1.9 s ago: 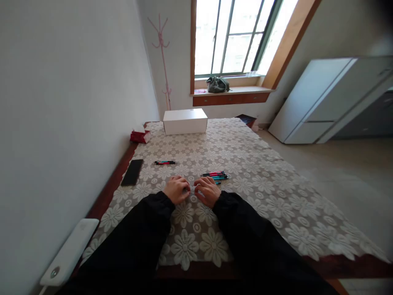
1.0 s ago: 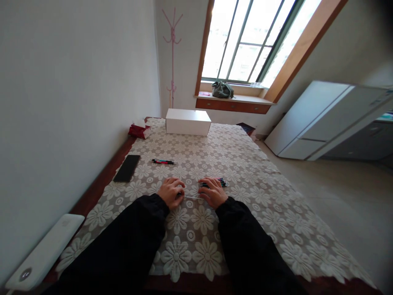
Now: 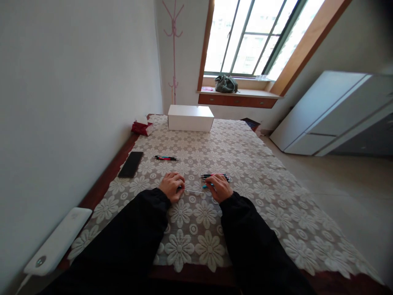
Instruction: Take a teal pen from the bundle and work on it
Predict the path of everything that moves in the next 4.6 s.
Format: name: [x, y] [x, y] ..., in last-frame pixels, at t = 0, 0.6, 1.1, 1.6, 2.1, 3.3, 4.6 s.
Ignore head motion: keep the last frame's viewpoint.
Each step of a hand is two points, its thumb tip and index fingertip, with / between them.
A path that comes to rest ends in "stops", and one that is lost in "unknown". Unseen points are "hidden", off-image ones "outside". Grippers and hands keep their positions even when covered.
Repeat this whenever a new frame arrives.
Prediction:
left hand: [183, 191]/[184, 191] [185, 195]/[185, 193] [189, 197]/[192, 191] [192, 205]/[201, 189] [192, 207]/[202, 192] [189, 196]/[189, 196] [189, 189]/[190, 190]
right hand: [207, 184]/[205, 184] [202, 189]/[200, 190] [206, 189]/[203, 188] [206, 192]/[205, 191] [203, 190]/[202, 190] [214, 178]/[213, 173] [199, 191]/[196, 189]

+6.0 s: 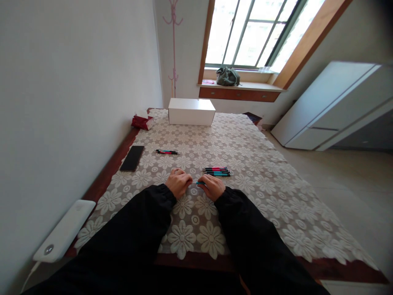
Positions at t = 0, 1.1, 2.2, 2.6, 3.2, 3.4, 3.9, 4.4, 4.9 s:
black pen grip section: hidden hidden hidden [181, 182] [181, 176] [182, 176] [184, 178] [189, 183] [190, 183]
left hand: [191, 183]/[192, 184] [192, 184]/[193, 185] [193, 183]/[195, 181] [191, 183]/[192, 168] [181, 179]/[182, 177] [181, 179]/[184, 177] [184, 181]/[186, 179] [191, 185]/[192, 183] [192, 185]/[193, 184]

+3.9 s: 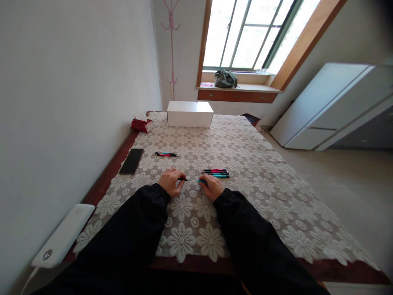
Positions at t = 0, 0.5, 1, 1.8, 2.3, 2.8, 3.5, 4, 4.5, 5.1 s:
left hand: [183, 183]/[185, 181] [190, 186]/[191, 184] [191, 187]/[192, 185] [191, 186]/[192, 184] [191, 186]/[191, 181] [190, 183]/[189, 180] [190, 183]/[188, 181] [187, 179]/[185, 178] [187, 180]/[185, 179] [189, 184]/[188, 182]

